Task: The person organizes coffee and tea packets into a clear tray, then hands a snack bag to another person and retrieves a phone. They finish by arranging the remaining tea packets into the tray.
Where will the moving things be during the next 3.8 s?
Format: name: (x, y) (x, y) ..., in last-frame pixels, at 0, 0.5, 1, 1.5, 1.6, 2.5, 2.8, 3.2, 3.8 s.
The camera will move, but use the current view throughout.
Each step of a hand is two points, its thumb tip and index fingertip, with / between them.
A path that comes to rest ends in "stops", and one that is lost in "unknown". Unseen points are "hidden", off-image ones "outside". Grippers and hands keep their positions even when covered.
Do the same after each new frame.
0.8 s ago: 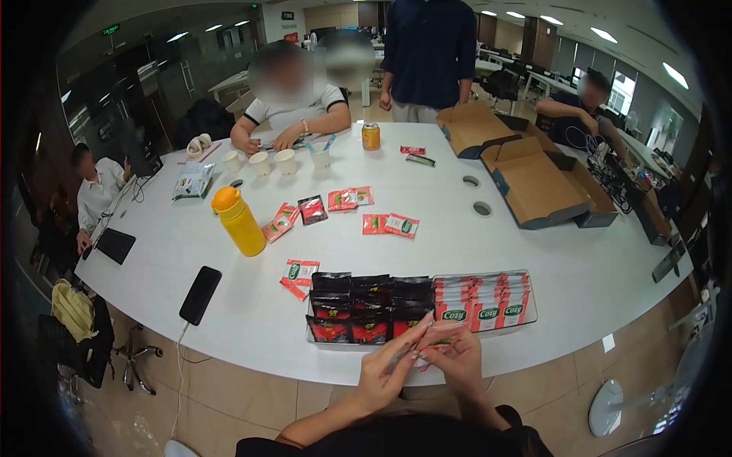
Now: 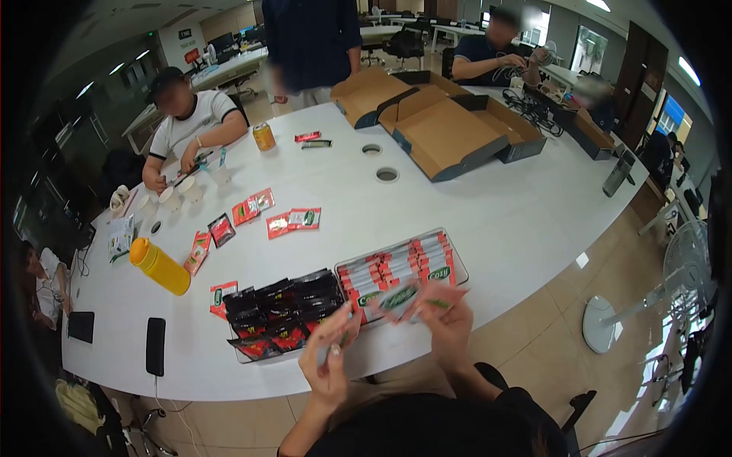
pink Cozy tea packet: (339, 332) (347, 293) (377, 298) hidden hidden hidden (374, 301) stops
pink Cozy tea packet: (397, 300) (443, 259) (406, 290) (417, 285) (424, 284) (412, 287) stops
pink Cozy tea packet: (440, 300) (477, 274) (434, 277) (446, 259) (452, 256) (446, 269) (437, 271) (435, 273) (433, 279)
left hand: (331, 344)/(337, 320) (339, 299)/(333, 280) (369, 302)/(370, 283) (399, 294)/(402, 275) (405, 292)/(407, 273) (400, 285)/(403, 276) (338, 402)/(361, 422) outside unknown
right hand: (418, 309)/(421, 291) (457, 276)/(459, 265) (427, 289)/(429, 277) (440, 268)/(442, 254) (447, 264)/(446, 251) (456, 260)/(436, 250) (441, 257)/(422, 253) (452, 256)/(427, 258) (435, 286)/(412, 249)

